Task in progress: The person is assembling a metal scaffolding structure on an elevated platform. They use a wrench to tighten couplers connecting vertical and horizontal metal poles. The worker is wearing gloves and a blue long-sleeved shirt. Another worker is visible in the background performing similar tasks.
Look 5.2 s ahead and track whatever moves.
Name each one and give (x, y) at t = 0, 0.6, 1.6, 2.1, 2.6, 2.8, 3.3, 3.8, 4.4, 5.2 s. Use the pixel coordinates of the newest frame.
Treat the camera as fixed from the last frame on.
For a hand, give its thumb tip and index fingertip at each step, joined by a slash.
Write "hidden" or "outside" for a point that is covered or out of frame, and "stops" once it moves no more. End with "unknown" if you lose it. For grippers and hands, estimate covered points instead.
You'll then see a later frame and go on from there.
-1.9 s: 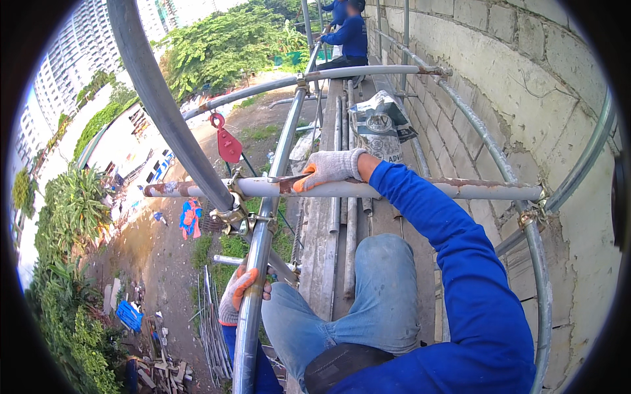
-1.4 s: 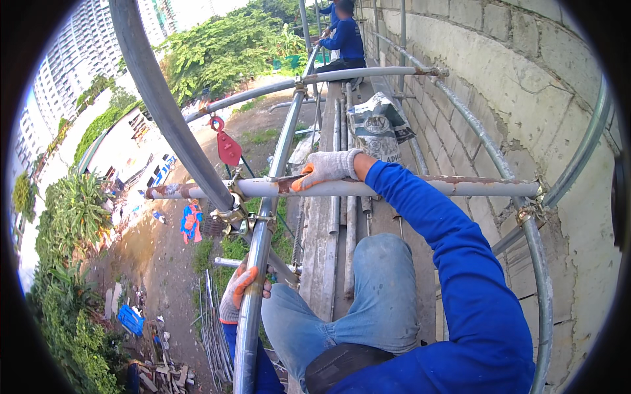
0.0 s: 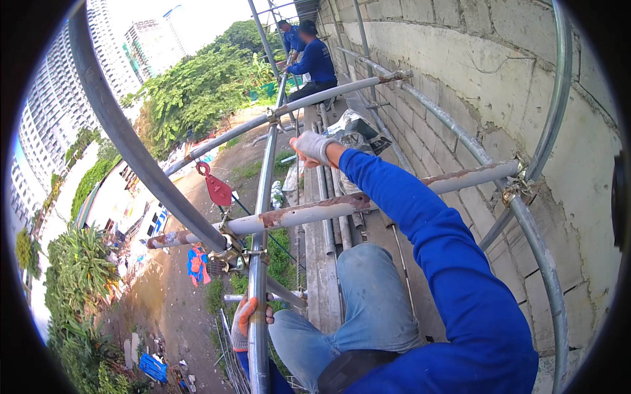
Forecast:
metal ratchet wrench: (290, 158) (300, 161) (333, 178) (331, 190) (314, 170) (301, 157) (314, 161) (395, 179) (405, 196) (409, 190)
left hand: (249, 299)/(260, 289) (253, 299)/(260, 287) (261, 299)/(261, 279) (259, 302)/(261, 281) (258, 301)/(260, 281) (259, 298)/(262, 280) (315, 312)/(324, 305) (260, 244)/(267, 218) (270, 274)/(255, 242) (277, 284)/(256, 246)
right hand: (285, 145)/(293, 156) (313, 164)/(314, 160) (341, 185)/(347, 184) (341, 194)/(342, 190) (319, 173)/(321, 169) (300, 165)/(295, 150) (308, 173)/(300, 158) (357, 215)/(311, 184) (360, 244)/(327, 207) (370, 258)/(336, 209)

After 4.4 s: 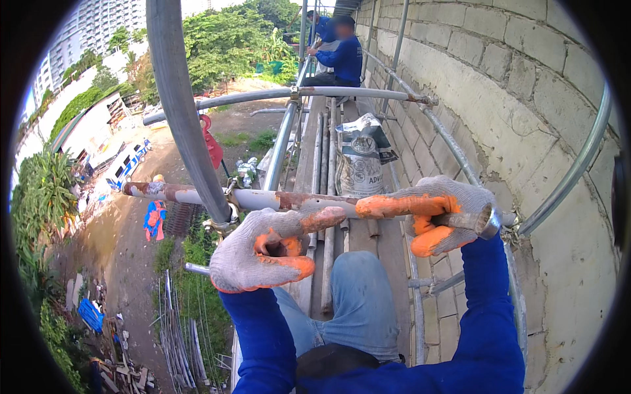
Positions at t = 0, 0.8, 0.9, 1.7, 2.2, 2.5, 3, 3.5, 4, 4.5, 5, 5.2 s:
metal ratchet wrench: (467, 222) (471, 218) (471, 219) (372, 154) (337, 196) hidden hidden hidden hidden hidden hidden (305, 173)
left hand: (316, 269)/(294, 226) (320, 282)/(294, 232) (320, 281)/(294, 230) (327, 227)/(325, 194) (419, 249)/(427, 220) (472, 261)/(479, 225) (387, 251)/(389, 216) (216, 295)/(227, 280) (261, 290)/(239, 259) (256, 291)/(236, 257) stops
right hand: (417, 255)/(381, 210) (420, 269)/(388, 214) (419, 271)/(387, 217) (367, 178)/(358, 167) (350, 200)/(352, 196) (356, 208)/(354, 203) (361, 209)/(360, 204) (363, 214)/(362, 211) (357, 210)/(361, 212) (360, 212)/(358, 210) (299, 170)/(302, 162) (321, 178)/(325, 176)

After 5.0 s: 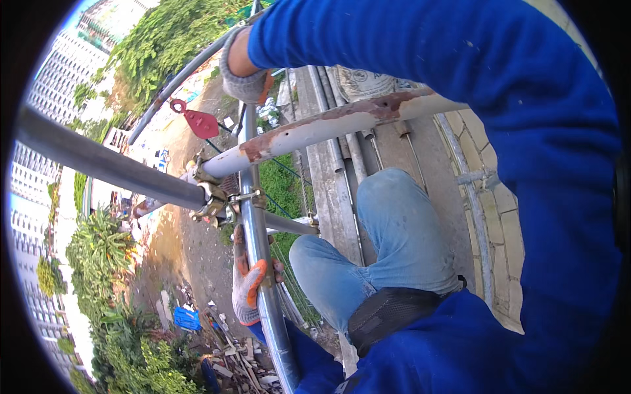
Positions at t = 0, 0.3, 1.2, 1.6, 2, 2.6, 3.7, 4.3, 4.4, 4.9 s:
left hand: (262, 266)/(240, 230) (264, 263)/(242, 227) (271, 259)/(251, 225) (271, 259)/(251, 224) (272, 256)/(254, 222) (274, 252)/(255, 219) (275, 254)/(254, 219) (267, 260)/(250, 223) stops
right hand: (272, 102)/(274, 92) (303, 97)/(309, 93) (330, 112)/(337, 104) (335, 109)/(344, 103) (346, 101)/(351, 100) (347, 98)/(355, 93) (351, 102)/(357, 97) (335, 112)/(339, 111) (333, 115)/(338, 113) (329, 124)/(330, 123)

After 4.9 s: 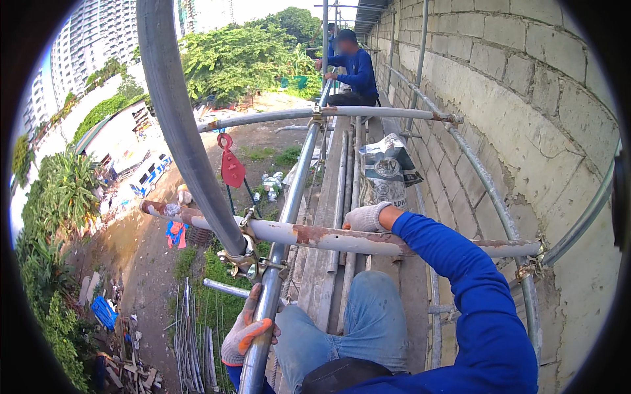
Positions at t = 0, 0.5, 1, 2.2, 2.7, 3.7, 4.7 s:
left hand: (268, 323)/(256, 286) (268, 322)/(256, 287) (281, 313)/(275, 276) stops
right hand: (349, 234)/(349, 232) (352, 235)/(351, 235) (361, 232)/(362, 236) (367, 221)/(374, 222) (369, 222)/(375, 220) (376, 223)/(380, 226) (379, 225)/(381, 225)

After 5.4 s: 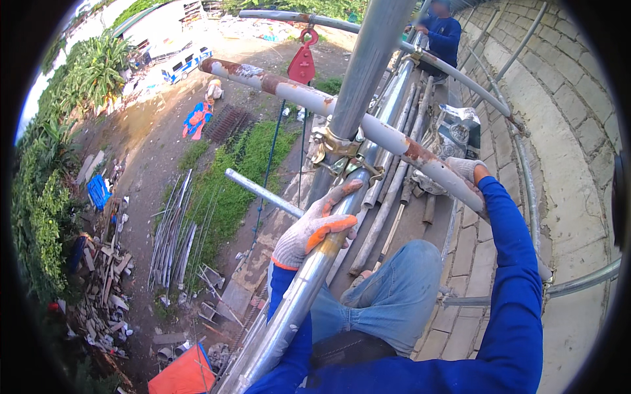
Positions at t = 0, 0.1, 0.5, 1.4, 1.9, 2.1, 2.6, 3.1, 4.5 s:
metal ratchet wrench: hidden hidden (451, 116) (372, 191) (364, 192) (370, 187) (361, 200) (380, 190) (372, 177)
left hand: (356, 222)/(357, 186) (355, 222)/(355, 186) (344, 216)/(334, 176) (302, 158)/(293, 149) (311, 155)/(292, 131) (297, 143)/(291, 133) (302, 142)/(298, 133) (303, 145)/(294, 133) (346, 298)/(348, 281)
right hand: (441, 173)/(442, 179) (439, 171)/(439, 174) (456, 128)/(451, 123) (379, 201)/(361, 202) (375, 201)/(365, 210) (373, 190)/(366, 188) (370, 196)/(348, 213) (371, 203)/(366, 199) (384, 176)/(381, 168)

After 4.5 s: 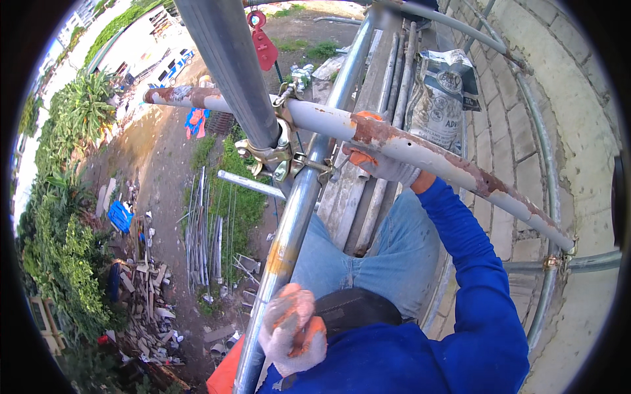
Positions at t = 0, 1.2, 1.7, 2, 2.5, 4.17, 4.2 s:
metal ratchet wrench: (340, 161) (335, 198) (357, 199) (356, 172) hidden hidden hidden
left hand: (311, 310)/(304, 298) (300, 284)/(273, 238) (345, 194)/(349, 180) (347, 188)/(349, 177) (339, 183)/(341, 176) (336, 180)/(338, 172) (336, 178)/(337, 171)
right hand: (355, 157)/(349, 148) (342, 204)/(349, 227) (363, 206)/(366, 220) (361, 173)/(371, 176) (342, 155)/(344, 130) (332, 162)/(331, 169) (325, 176)/(324, 184)

